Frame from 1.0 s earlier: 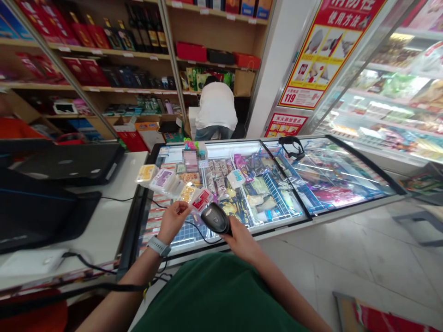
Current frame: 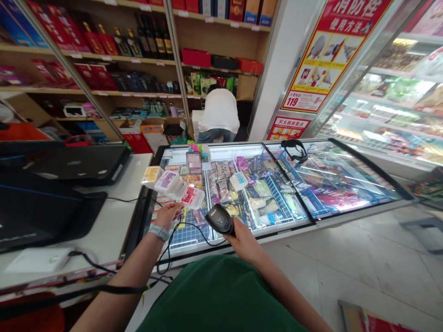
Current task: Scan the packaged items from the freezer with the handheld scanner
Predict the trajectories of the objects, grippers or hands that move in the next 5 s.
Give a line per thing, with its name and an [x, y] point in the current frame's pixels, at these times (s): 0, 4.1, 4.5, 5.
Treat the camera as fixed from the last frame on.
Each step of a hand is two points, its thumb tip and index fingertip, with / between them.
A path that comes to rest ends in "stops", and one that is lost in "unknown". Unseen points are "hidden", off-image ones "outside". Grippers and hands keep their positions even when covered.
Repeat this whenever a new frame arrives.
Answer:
black handheld barcode scanner: [220, 219] [264, 219] [249, 213] [219, 217]
clear packet with blue label: [239, 181] hidden [223, 195] [202, 202]
right hand: [227, 236]/[225, 226] [261, 230]/[263, 222] [249, 226]/[250, 217] [225, 232]/[223, 222]

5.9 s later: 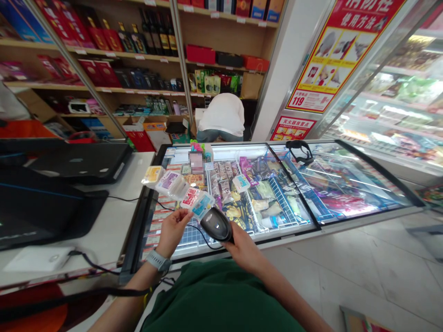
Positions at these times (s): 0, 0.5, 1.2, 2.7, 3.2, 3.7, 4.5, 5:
black handheld barcode scanner: [217, 225] [220, 224] [230, 221] [256, 219] [274, 230] [270, 224] [240, 219] [226, 222]
clear packet with blue label: [202, 206] [192, 197] [193, 192] stops
clear packet with blue label: [241, 183] [241, 183] [241, 183] [241, 183] [241, 183] [237, 187] [214, 204] [202, 202]
left hand: [194, 214]/[191, 213] [187, 205]/[185, 207] [188, 206]/[189, 206] [230, 199]/[230, 201] unknown
right hand: [224, 243]/[221, 230] [232, 239]/[226, 229] [242, 237]/[235, 222] [260, 235]/[260, 226] [274, 244]/[275, 233] [269, 238]/[270, 230] [245, 235]/[244, 227] [232, 239]/[230, 229]

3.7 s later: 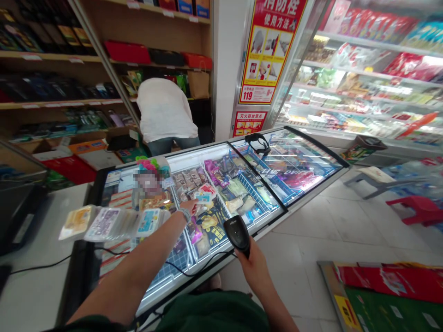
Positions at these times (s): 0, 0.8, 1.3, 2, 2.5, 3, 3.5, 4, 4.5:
black handheld barcode scanner: [237, 233] [203, 243] [187, 254] [189, 252] [190, 251] [196, 246] [232, 235] [241, 239] [236, 234]
clear packet with blue label: [204, 196] [177, 229] [160, 233] [157, 233] [145, 223] stops
left hand: [198, 195]/[197, 196] [174, 247]/[170, 251] [156, 256]/[155, 256] [155, 252]/[152, 255] [146, 235]/[144, 240] [160, 241]/[161, 249] [202, 205]/[202, 207] unknown
right hand: [239, 250]/[239, 239] [211, 260]/[208, 250] [197, 271]/[193, 259] [198, 268]/[194, 258] [200, 268]/[196, 257] [206, 263]/[202, 251] [233, 251]/[233, 239] [241, 255]/[241, 241] [237, 249]/[237, 238]

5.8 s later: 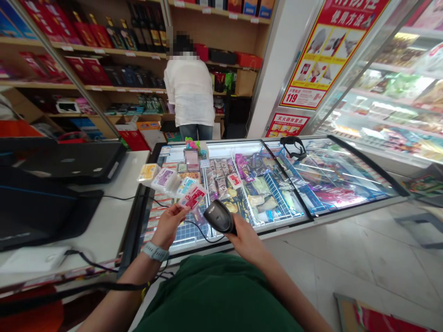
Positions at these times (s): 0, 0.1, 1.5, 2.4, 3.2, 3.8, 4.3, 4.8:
black handheld barcode scanner: [219, 217] [217, 219] [216, 219] [220, 218] [243, 212] [264, 226] [263, 221] [245, 211]
clear packet with red label: [194, 196] [192, 197] [186, 188] [185, 186] stops
clear packet with red label: [234, 181] [234, 181] [234, 181] [234, 181] [234, 181] [234, 181] [230, 189] [224, 200]
left hand: [191, 208]/[185, 211] [190, 208]/[183, 211] [186, 195]/[182, 198] [187, 194]/[181, 202] [223, 210]/[220, 209] [242, 179]/[242, 173] unknown
right hand: [228, 232]/[225, 223] [227, 233]/[223, 225] [225, 234]/[223, 224] [228, 233]/[226, 223] [246, 228]/[246, 218] [263, 239]/[263, 228] [262, 235]/[262, 225] [248, 229]/[247, 212]

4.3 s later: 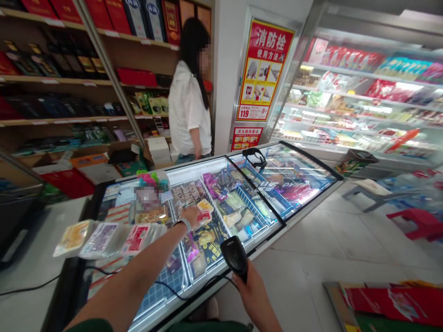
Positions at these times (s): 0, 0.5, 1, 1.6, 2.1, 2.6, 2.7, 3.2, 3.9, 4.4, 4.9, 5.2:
black handheld barcode scanner: [235, 255] [212, 254] [168, 286] [159, 296] [160, 291] [159, 291] [159, 291] [164, 291] [184, 272] [227, 262] [237, 269] [232, 265]
clear packet with red label: [200, 220] [193, 238] [141, 255] [132, 262] [132, 260] [130, 260] [129, 257] [134, 239] [135, 238] [133, 241] stops
clear packet with yellow label: [205, 206] [205, 206] [205, 206] [205, 206] [205, 206] [205, 206] [205, 206] [205, 206] [205, 206] [205, 206] [206, 209] [204, 216]
right hand: [236, 275]/[235, 261] [218, 276]/[215, 254] [179, 310]/[174, 292] [173, 319]/[168, 305] [174, 313]/[170, 299] [173, 312]/[168, 297] [173, 312]/[169, 297] [177, 312]/[173, 299] [194, 293]/[191, 281] [231, 282]/[228, 268] [239, 288]/[237, 273] [233, 283]/[232, 268]

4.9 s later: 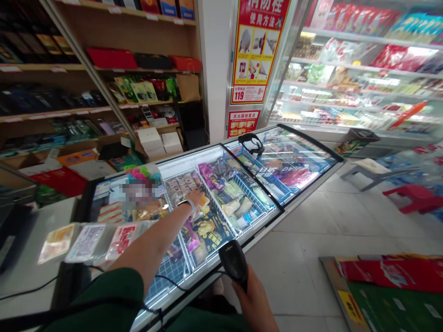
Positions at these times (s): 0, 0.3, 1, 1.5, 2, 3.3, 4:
black handheld barcode scanner: [234, 261] [229, 257] [209, 248] [186, 267] [177, 279] [170, 286] [169, 272]
clear packet with yellow label: [203, 200] [201, 208] [186, 248] [143, 256] [135, 261] [114, 262] [95, 258]
left hand: [204, 201]/[204, 195] [199, 211]/[197, 205] [183, 263]/[176, 249] [142, 274]/[121, 262] [135, 278]/[110, 267] [120, 276]/[93, 272] [117, 289]/[114, 269]
right hand: [236, 281]/[234, 265] [230, 276]/[229, 260] [214, 266]/[214, 255] [195, 287]/[191, 272] [188, 300]/[184, 287] [185, 305]/[179, 294] [171, 297]/[173, 277]

